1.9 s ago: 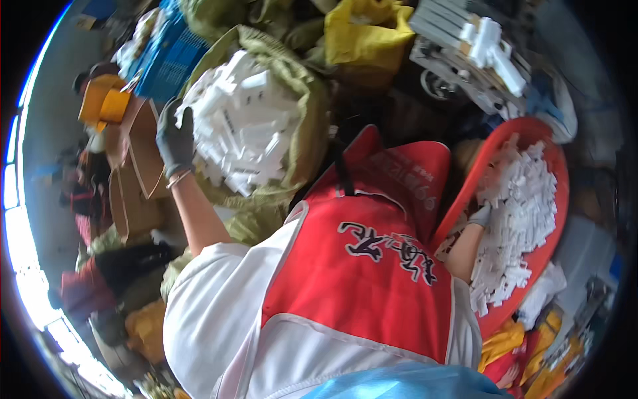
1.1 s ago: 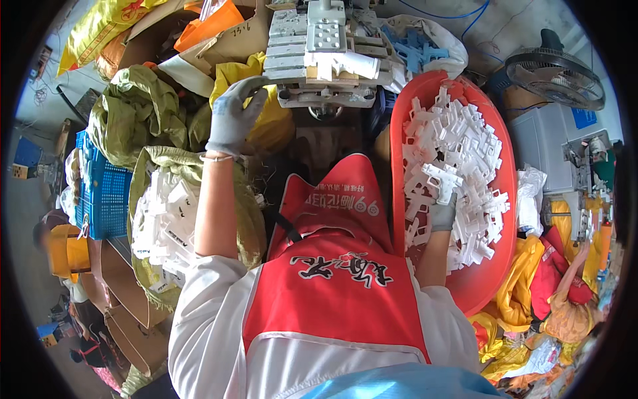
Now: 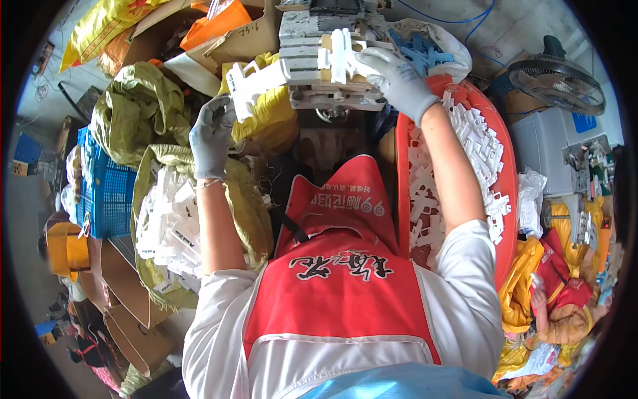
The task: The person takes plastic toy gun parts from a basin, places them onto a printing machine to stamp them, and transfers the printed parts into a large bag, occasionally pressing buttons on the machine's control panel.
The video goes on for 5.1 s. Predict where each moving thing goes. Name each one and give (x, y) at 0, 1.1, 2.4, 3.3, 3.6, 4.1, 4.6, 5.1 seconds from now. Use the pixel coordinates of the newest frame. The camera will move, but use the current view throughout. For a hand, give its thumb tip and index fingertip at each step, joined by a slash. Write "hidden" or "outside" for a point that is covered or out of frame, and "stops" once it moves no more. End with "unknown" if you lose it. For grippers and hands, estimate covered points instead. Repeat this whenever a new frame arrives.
white plastic toy gun part: (345, 57) (353, 60) (353, 60) (353, 60) (353, 60) (346, 49) (219, 95) hidden
white plastic toy gun part: hidden hidden hidden hidden hidden (421, 67) (344, 57) (361, 65)
green woven sack of white parts: (197, 224) (188, 218) (199, 207) (191, 212) stops
left hand: (234, 109)/(227, 98) (137, 284)/(134, 281) (130, 217)/(128, 205) (244, 151)/(245, 140) (297, 81)/(299, 63) (310, 57)/(309, 39) (191, 116)/(185, 105) (125, 227)/(121, 213)
right hand: (372, 74)/(358, 57) (243, 96)/(238, 96) (372, 185)/(369, 178) (426, 176)/(426, 156) (429, 191)/(433, 181) (435, 94)/(439, 77) (371, 74)/(358, 54) (431, 118)/(431, 102)

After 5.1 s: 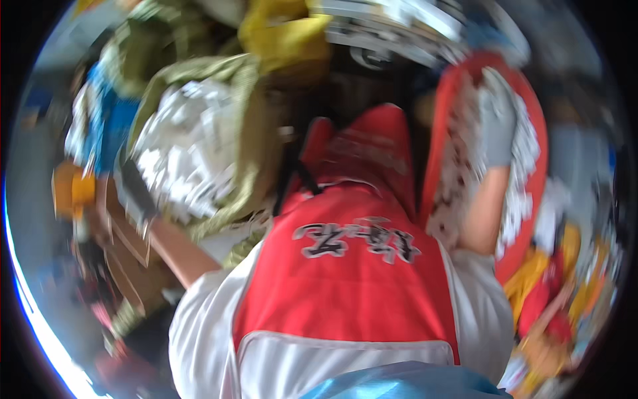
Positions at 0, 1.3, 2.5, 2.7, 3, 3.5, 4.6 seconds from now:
white plastic toy gun part: (424, 12) (424, 12) (424, 12) (424, 12) (414, 2) (338, 28) (199, 99)
white plastic toy gun part: hidden hidden (478, 133) (481, 132) (497, 61) outside (412, 9)
left hand: (123, 164)/(121, 149) (262, 65)/(267, 53) (366, 3)/outside (372, 2)/outside (378, 1)/outside (290, 51)/(283, 33) (179, 132)/(169, 120)
right hand: (484, 90)/(487, 73) (441, 167)/(456, 155) (476, 155)/(476, 144) (481, 156)/(479, 144) (499, 93)/(498, 79) (447, 28)/(450, 6) (472, 146)/(476, 135)

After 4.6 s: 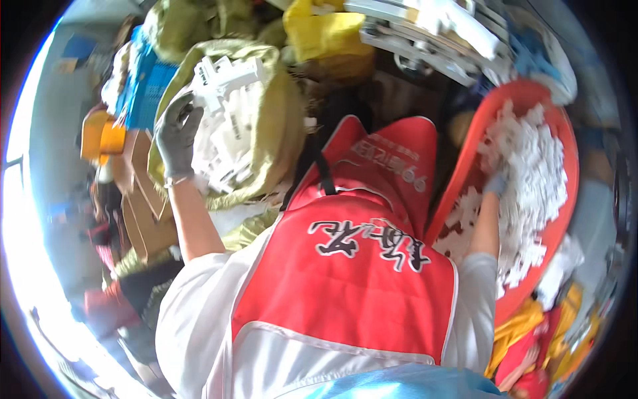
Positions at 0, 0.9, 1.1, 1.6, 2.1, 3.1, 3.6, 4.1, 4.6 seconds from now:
white plastic toy gun part: (454, 20) (454, 20) (454, 20) (450, 2) (295, 27) (255, 59) hidden hidden hidden
white plastic toy gun part: hidden hidden hidden (528, 164) (450, 4) hidden hidden (448, 13) (448, 13)
white plastic toy gun part: hidden hidden hidden hidden hidden hidden (498, 184) (424, 133) (515, 137)
left hand: (203, 107)/(196, 94) (286, 33)/(290, 19) (339, 2)/outside outside (265, 51)/(264, 36) (225, 84)/(225, 75) (211, 97)/(208, 80) (409, 123)/(416, 110) (401, 17)/outside
right hand: (502, 176)/(509, 166) (472, 205)/(484, 197) (476, 203)/(485, 194) (520, 191)/(528, 177) (480, 33)/(477, 9) (465, 204)/(476, 203) (500, 200)/(508, 191) (440, 166)/(474, 146) (496, 171)/(509, 153)

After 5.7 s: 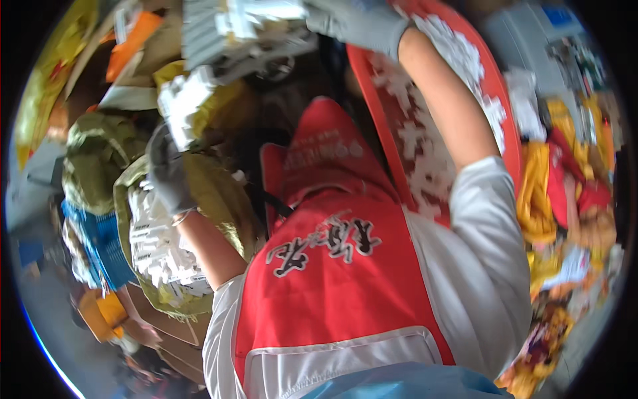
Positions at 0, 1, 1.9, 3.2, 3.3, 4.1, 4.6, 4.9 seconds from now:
white plastic toy gun part: (254, 12) (258, 10) (258, 10) (166, 140) (167, 140) hidden hidden hidden
white plastic toy gun part: hidden hidden (417, 85) (262, 10) stops
white plastic toy gun part: hidden hidden hidden hidden hidden hidden (410, 127) (411, 110)
left hand: (172, 140)/(164, 128) (143, 244)/(132, 240) (222, 36)/(215, 14) (156, 183)/(149, 171) (157, 182)/(150, 170) (141, 237)/(133, 232) (176, 106)/(172, 93) (203, 56)/(196, 42)
right hand: (313, 13)/outside (401, 132)/(409, 120) (420, 109)/(423, 90) (425, 115)/(426, 106) (428, 129)/(429, 122) (419, 115)/(419, 108) (416, 137)/(419, 126) (421, 124)/(414, 119)

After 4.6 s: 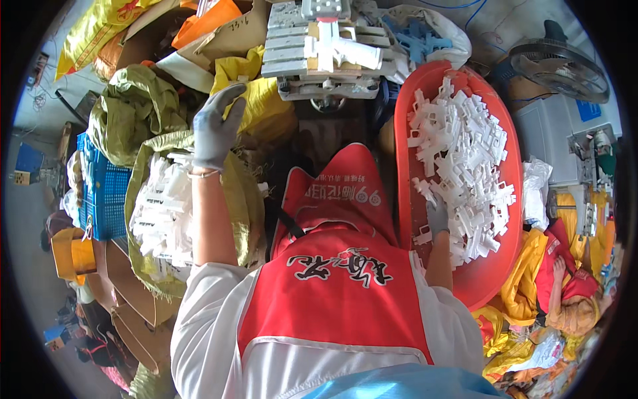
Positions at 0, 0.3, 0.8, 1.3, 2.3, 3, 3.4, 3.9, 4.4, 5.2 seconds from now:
white plastic toy gun part: (341, 48) (341, 48) (341, 47) (238, 85) hidden hidden hidden hidden hidden hidden
white plastic toy gun part: (427, 192) (433, 176) (453, 147) (333, 43) (345, 53) (345, 53) (345, 53) (345, 53) (279, 53) (216, 138)
white plastic toy gun part: hidden hidden hidden hidden hidden hidden hidden (450, 161) (366, 39) (336, 54)
left hand: (240, 101)/(240, 87) (280, 68)/(278, 52) (307, 53)/(302, 39) (213, 112)/(205, 99) (142, 221)/(138, 217) (198, 143)/(191, 130) (251, 107)/(249, 95) (309, 56)/(308, 37) (250, 77)/(247, 62) (190, 164)/(186, 151)
right hand: (428, 203)/(434, 193) (437, 192)/(431, 186) (454, 167)/(449, 154) (372, 64)/(357, 41) (444, 200)/(445, 181) (427, 203)/(438, 187) (424, 216)/(434, 204) (450, 187)/(456, 176) (396, 66)/(396, 44) (432, 207)/(431, 195)

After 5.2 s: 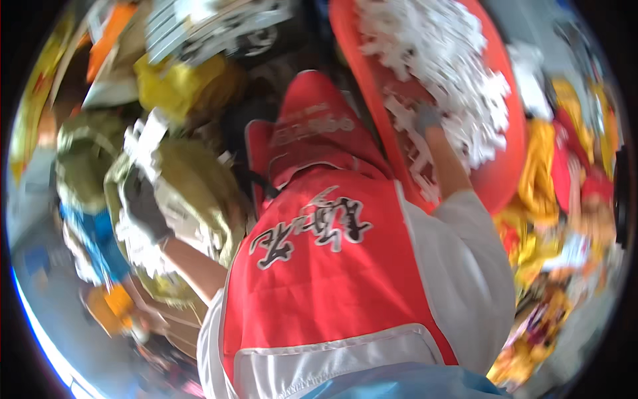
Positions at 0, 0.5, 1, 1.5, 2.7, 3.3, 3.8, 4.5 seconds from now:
white plastic toy gun part: (204, 6) (204, 6) (204, 6) (204, 6) (147, 107) (114, 199) hidden hidden
white plastic toy gun part: hidden hidden hidden (410, 74) outside stops
left hand: (144, 174)/(136, 164) (130, 252)/(119, 253) (134, 152)/(124, 144) (176, 32)/(168, 16) (152, 142)/(139, 131) (126, 227)/(118, 226) (128, 221)/(115, 224) (147, 93)/(137, 80)
right hand: (421, 114)/(417, 101) (397, 103)/(398, 82) (419, 113)/(424, 101) (419, 92)/(416, 83) outside (390, 68)/(381, 57) (400, 106)/(406, 84) (441, 97)/(440, 84)

